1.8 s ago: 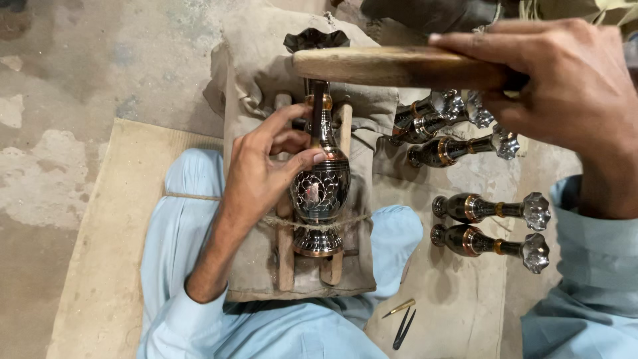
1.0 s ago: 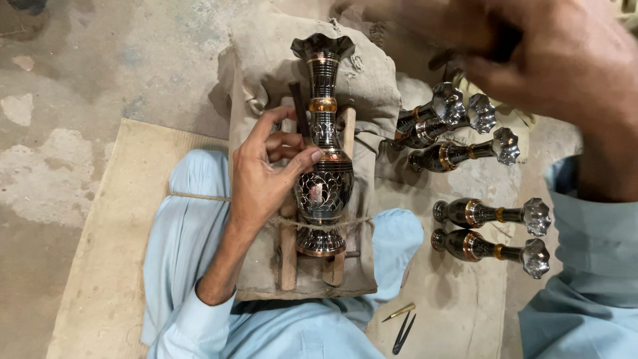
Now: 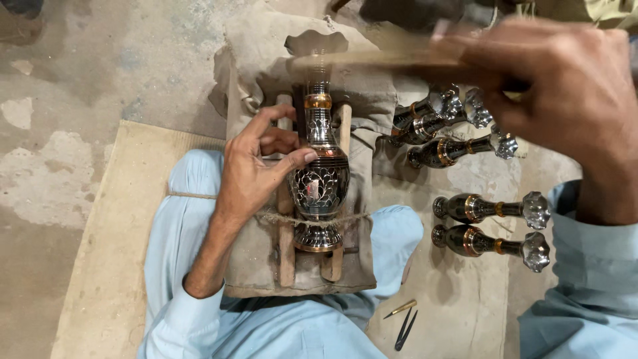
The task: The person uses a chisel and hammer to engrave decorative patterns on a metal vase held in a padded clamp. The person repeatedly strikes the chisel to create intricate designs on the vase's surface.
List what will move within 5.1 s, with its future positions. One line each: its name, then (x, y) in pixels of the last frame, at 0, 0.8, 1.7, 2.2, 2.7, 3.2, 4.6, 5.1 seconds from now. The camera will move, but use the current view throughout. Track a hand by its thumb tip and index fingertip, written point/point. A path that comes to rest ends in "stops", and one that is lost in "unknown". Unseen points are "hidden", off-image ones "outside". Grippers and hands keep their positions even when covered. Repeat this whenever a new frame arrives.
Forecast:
wooden mallet stick: (429, 68) (468, 105) (492, 119) (452, 157) (426, 168) (424, 188) (355, 129) (413, 200)
dark metal chisel: (300, 115) (334, 143) (339, 146) (337, 152) (264, 111) (248, 83) (240, 131) (326, 114)
left hand: (312, 154)/(295, 114) (314, 169)/(329, 133) (320, 170)/(335, 133) (317, 171)/(340, 138) (276, 140)/(263, 103) (262, 128)/(244, 79) (243, 165)/(241, 126) (322, 143)/(325, 86)
right hand: (490, 65)/(457, 17) (486, 157)/(501, 109) (482, 163)/(491, 117) (483, 170)/(494, 133) (436, 204)/(443, 166) (366, 215)/(380, 209) (343, 195)/(331, 132) (358, 219)/(365, 214)

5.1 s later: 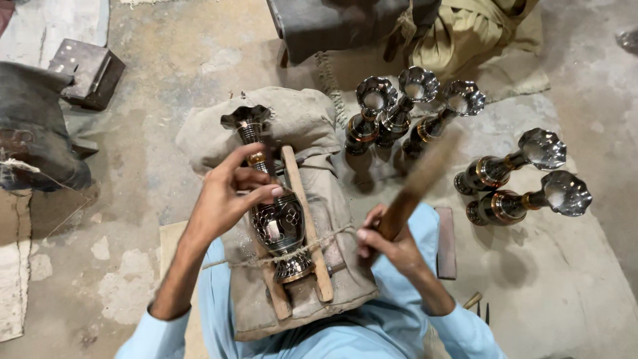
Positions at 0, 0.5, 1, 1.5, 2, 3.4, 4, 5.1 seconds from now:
wooden mallet stick: (409, 194) (349, 227) (376, 173) (355, 122) (360, 129) (394, 208) (393, 229) (377, 130)
dark metal chisel: (270, 167) (305, 182) (299, 181) (282, 172) (281, 170) (319, 206) (319, 212) (288, 178)
left hand: (275, 190)/(262, 147) (291, 207)/(304, 174) (285, 205)/(298, 174) (282, 199)/(278, 166) (282, 198)/(277, 165) (294, 221)/(316, 200) (293, 223)/(317, 203) (281, 207)/(283, 174)
right hand: (362, 235)/(369, 227) (365, 256)/(364, 219) (397, 212)/(393, 169) (386, 174)/(377, 124) (398, 165)/(378, 117) (384, 239)/(395, 213) (394, 246)/(403, 221) (401, 183)/(394, 135)

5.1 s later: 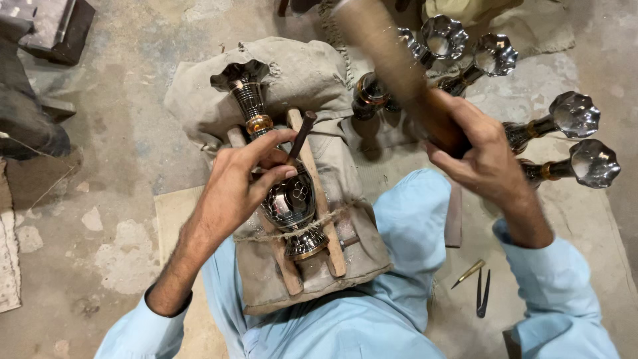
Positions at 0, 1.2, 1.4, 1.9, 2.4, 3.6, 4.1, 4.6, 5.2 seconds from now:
wooden mallet stick: (407, 82) (366, 95) (383, 99) (412, 100) (409, 135) (404, 173) (412, 123) (380, 95) (299, 33)
dark metal chisel: (300, 139) (270, 137) (288, 138) (309, 139) (320, 146) (335, 181) (315, 151) (292, 135) (275, 132)
left hand: (293, 173)/(295, 133) (286, 164)/(265, 130) (297, 167)/(286, 127) (300, 172)/(304, 132) (304, 176)/(315, 136) (304, 189)/(332, 172) (297, 175)/(307, 139) (293, 167)/(284, 128) (288, 162)/(266, 129)
right hand: (429, 145)/(428, 88) (421, 112)/(382, 77) (429, 139)/(410, 86) (420, 165)/(437, 109) (418, 178)/(416, 128) (437, 189)/(435, 170) (444, 157)/(441, 118) (455, 116)/(409, 72) (386, 73)/(329, 17)

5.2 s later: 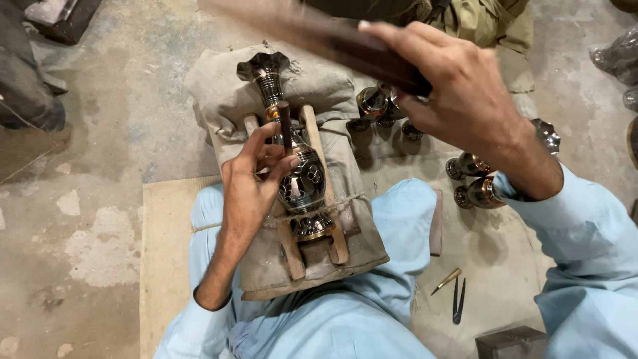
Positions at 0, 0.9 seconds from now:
wooden mallet stick: (334, 42) (337, 66)
dark metal chisel: (286, 130) (254, 141)
left hand: (295, 159)/(278, 126) (283, 161)/(254, 140)
right hand: (400, 86)/(365, 32) (358, 50)/(300, 24)

